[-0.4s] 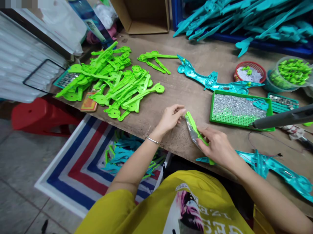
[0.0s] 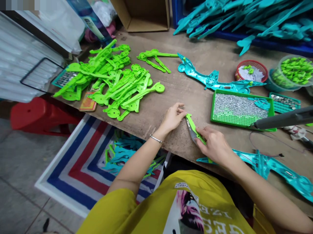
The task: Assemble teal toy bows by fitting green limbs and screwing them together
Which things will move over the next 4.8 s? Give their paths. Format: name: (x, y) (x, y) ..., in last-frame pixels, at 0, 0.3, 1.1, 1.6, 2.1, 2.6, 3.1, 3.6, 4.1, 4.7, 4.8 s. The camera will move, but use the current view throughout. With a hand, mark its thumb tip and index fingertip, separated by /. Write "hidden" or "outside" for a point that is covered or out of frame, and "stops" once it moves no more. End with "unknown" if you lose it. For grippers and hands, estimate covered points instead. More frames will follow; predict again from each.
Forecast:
green limb cover: (197, 133) (197, 133) (197, 134) (205, 140) (206, 135) (207, 136) (205, 132) (204, 133) (207, 132) stops
green limb with clear blade: (195, 137) (195, 138) (196, 139) (202, 143) (201, 138) (200, 137) (201, 135) (202, 139) (205, 136) stops
gray electric screwdriver: (286, 118) (286, 118) (286, 118) (286, 118) (286, 118) (286, 118) (286, 118) (286, 118) (286, 118) (294, 102) (283, 100)
left hand: (186, 114)/(185, 106) (189, 116)/(186, 107) (191, 113)/(189, 113) (197, 118)/(194, 117) (216, 142)/(210, 139) (216, 141)/(208, 139) (225, 156)/(215, 144) (208, 127)/(200, 126) (211, 126)/(200, 124) stops
right hand: (197, 138)/(194, 132) (199, 138)/(195, 132) (192, 130)/(193, 118) (194, 130)/(196, 132) (197, 128)/(201, 131) (217, 146)/(212, 144) (218, 146)/(214, 145) (217, 146)/(213, 147) (271, 128)/(306, 125) (253, 97)/(256, 91) (247, 97)/(250, 94)

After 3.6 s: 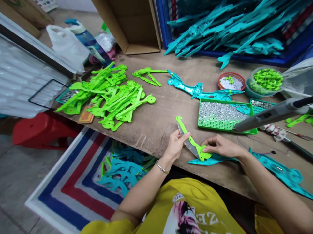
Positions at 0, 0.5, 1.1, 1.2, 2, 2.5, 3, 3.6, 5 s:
green limb with clear blade: (189, 144) (191, 141) (191, 140) (191, 139) (191, 140) (191, 141) (191, 140) (191, 140) (189, 136)
gray electric screwdriver: (269, 115) (269, 115) (257, 107) (250, 106) (259, 125) (256, 132) (252, 139) (239, 109) (229, 127)
left hand: (192, 132)/(187, 132) (195, 131)/(188, 130) (196, 132)/(187, 128) (195, 132)/(187, 128) (196, 132)/(188, 129) (195, 133)/(188, 130) (195, 132)/(188, 129) (197, 138)/(187, 129) (200, 139)/(189, 131)
right hand: (201, 151)/(201, 152) (243, 131)/(270, 126) (226, 103)/(229, 99) (222, 104)/(226, 101) (222, 122)/(227, 116) unknown

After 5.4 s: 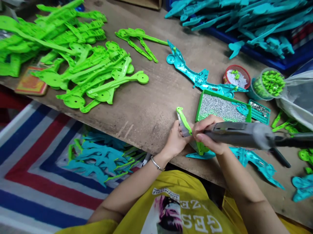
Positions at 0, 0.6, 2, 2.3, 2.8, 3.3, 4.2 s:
gray electric screwdriver: (237, 135) (246, 111) (216, 90) (214, 90) (213, 90) (222, 89) (227, 91)
left hand: (200, 137)/(186, 126) (187, 126)/(182, 115) (189, 111)/(183, 111) (189, 111)/(183, 112) (187, 112)/(183, 111) (183, 111)/(179, 105) unknown
right hand: (196, 136)/(200, 129) (214, 105)/(217, 103) (185, 90)/(189, 85) (183, 91)/(188, 87) (182, 91)/(187, 88) (189, 91)/(193, 87) (190, 91)/(196, 86)

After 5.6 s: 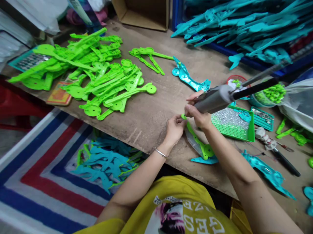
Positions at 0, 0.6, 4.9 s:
green limb cover: (196, 139) (192, 131) hidden
green limb with clear blade: (193, 142) (190, 135) hidden
teal bow body: (248, 159) (262, 163) (181, 143)
gray electric screwdriver: (213, 101) (265, 128) (284, 128)
left hand: (190, 119)/(186, 117) (218, 162)/(222, 147) unknown
right hand: (184, 105)/(188, 101) (241, 137)/(252, 123) outside

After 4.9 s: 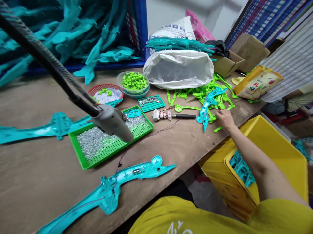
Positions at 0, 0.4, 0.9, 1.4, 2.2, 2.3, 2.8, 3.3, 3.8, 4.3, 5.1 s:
teal bow body: (108, 194) (113, 191) (116, 190) (104, 199) (95, 204) (93, 206) (88, 209) (88, 209) (88, 209) (87, 210) (82, 211)
green limb half with round pivot: hidden (253, 110) (170, 153) (161, 160) (159, 162) (155, 165) (152, 169) (152, 169) (152, 169) (157, 162) (155, 164)
thin red and blue wire: (147, 136) (147, 136) (147, 136) (147, 136) (150, 143) (146, 140) (141, 142) (139, 147) (138, 149) (140, 147) (135, 158)
right hand: (217, 117)/(214, 118) (230, 111)/(231, 113) (169, 158)/(163, 155) (162, 165)/(156, 164) (172, 129)/(167, 126) (169, 130)/(165, 128) (150, 155)/(154, 147) (146, 166)/(150, 165) (146, 169)/(143, 166) (156, 158)/(155, 156) (155, 163)/(151, 164)

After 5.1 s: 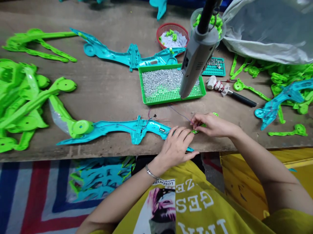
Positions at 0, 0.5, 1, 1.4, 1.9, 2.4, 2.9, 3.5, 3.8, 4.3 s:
green limb half with round pivot: (198, 129) (195, 130) (197, 129) (208, 121) (201, 128) (200, 127) (203, 125) stops
thin red and blue wire: (180, 114) (180, 114) (180, 116) (165, 110) (165, 109) (166, 110) stops
left hand: (198, 152)/(194, 135) (197, 152)/(197, 131) (197, 154)/(197, 132) (200, 141)/(199, 125) (194, 136)/(196, 129) (192, 138)/(197, 130) (193, 139)/(196, 136) stops
right hand: (196, 128)/(193, 126) (198, 128)/(192, 124) (202, 132)/(194, 129) (199, 133)/(193, 129) (204, 131)/(201, 124) (202, 128)/(201, 122) (210, 123)/(208, 121) (208, 125)/(210, 125) (208, 126)/(207, 128) (212, 124)/(209, 124)

